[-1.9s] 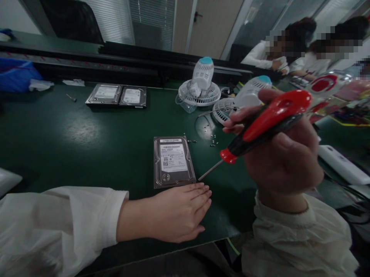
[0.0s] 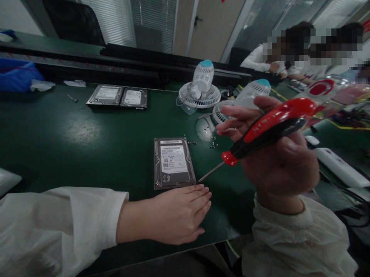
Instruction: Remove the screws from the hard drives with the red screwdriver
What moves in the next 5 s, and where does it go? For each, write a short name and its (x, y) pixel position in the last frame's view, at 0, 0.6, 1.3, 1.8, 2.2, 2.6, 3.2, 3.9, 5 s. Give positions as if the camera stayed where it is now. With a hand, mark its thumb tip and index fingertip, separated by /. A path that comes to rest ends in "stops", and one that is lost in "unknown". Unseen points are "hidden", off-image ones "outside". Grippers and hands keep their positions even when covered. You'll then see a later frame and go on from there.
red and black screwdriver: (264, 133) (269, 136) (257, 129) (259, 131) (271, 139) (266, 136) (265, 135) (263, 132) (263, 132)
right hand: (276, 141)/(261, 104) (253, 139)/(271, 112) (261, 146)/(261, 97) (260, 147)/(267, 98) (276, 145)/(269, 106) (285, 134)/(267, 114) (262, 144)/(274, 106) (262, 143)/(267, 98) (261, 136)/(275, 106)

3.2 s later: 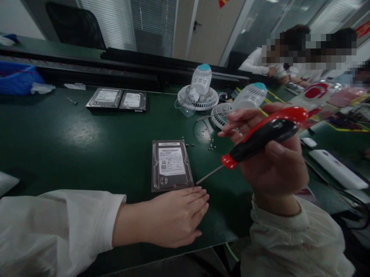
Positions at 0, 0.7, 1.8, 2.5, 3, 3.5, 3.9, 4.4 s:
red and black screwdriver: (258, 138) (256, 136) (256, 136) (263, 142) (262, 140) (269, 148) (255, 134) (263, 141)
right hand: (256, 148)/(266, 111) (256, 146)/(259, 103) (255, 140)/(268, 111) (260, 147)/(268, 115) (267, 142)/(265, 118) (250, 153)/(270, 122) (244, 153)/(258, 109) (261, 153)/(258, 109)

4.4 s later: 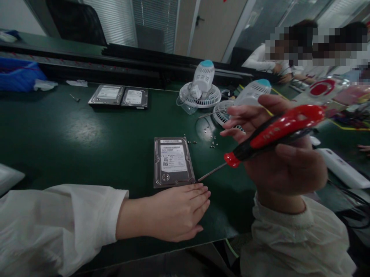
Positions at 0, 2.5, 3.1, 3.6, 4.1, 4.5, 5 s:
red and black screwdriver: (268, 136) (264, 135) (255, 131) (257, 132) stops
left hand: (205, 228)/(211, 200) (226, 276)/outside (206, 239)/(213, 224) (207, 238)/(211, 223) (207, 236)/(210, 221) stops
right hand: (265, 148)/(263, 104) (262, 141)/(272, 105) (263, 139)/(263, 101) (260, 141)/(264, 97) (262, 137)/(261, 97) (263, 140)/(267, 103) (261, 138)/(267, 97)

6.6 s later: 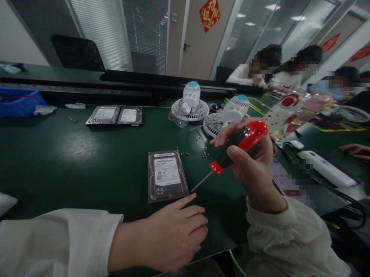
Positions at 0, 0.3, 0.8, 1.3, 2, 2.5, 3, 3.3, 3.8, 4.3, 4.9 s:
red and black screwdriver: (235, 148) (228, 144) (233, 147) (233, 147) (229, 146) (230, 147) (234, 149) (227, 145) (228, 145) (229, 146) (233, 149)
right hand: (226, 148)/(237, 129) (230, 148)/(232, 122) (227, 147)/(236, 126) (222, 147)/(236, 128) (224, 154)/(223, 128) (217, 158)/(224, 136) (214, 161)/(226, 137) (227, 156)/(226, 125) (228, 156)/(223, 123) (227, 154)/(225, 124) (221, 154)/(230, 134)

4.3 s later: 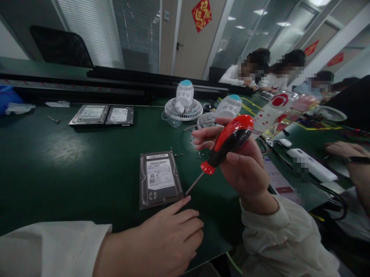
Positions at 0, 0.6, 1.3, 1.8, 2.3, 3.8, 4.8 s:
right hand: (222, 155)/(220, 124) (216, 156)/(224, 134) (225, 154)/(222, 125) (228, 150)/(219, 124) (230, 147)/(223, 123) (225, 153)/(226, 125) (220, 149)/(222, 125)

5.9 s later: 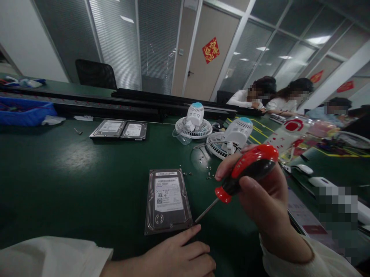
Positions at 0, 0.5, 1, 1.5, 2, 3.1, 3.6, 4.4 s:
red and black screwdriver: (242, 174) (242, 174) (240, 173) (244, 174) (252, 181) (253, 177) (288, 212) (215, 229)
left hand: outside/(208, 276) (213, 274)/(210, 271) (213, 272)/(211, 269) outside/(209, 276) outside outside outside outside
right hand: (241, 176)/(241, 155) (237, 176)/(239, 155) (238, 175)/(237, 154) (239, 176)/(240, 155) (244, 177)/(244, 163) (260, 164)/(253, 157) (266, 211)/(302, 205) (230, 260)/(207, 246)

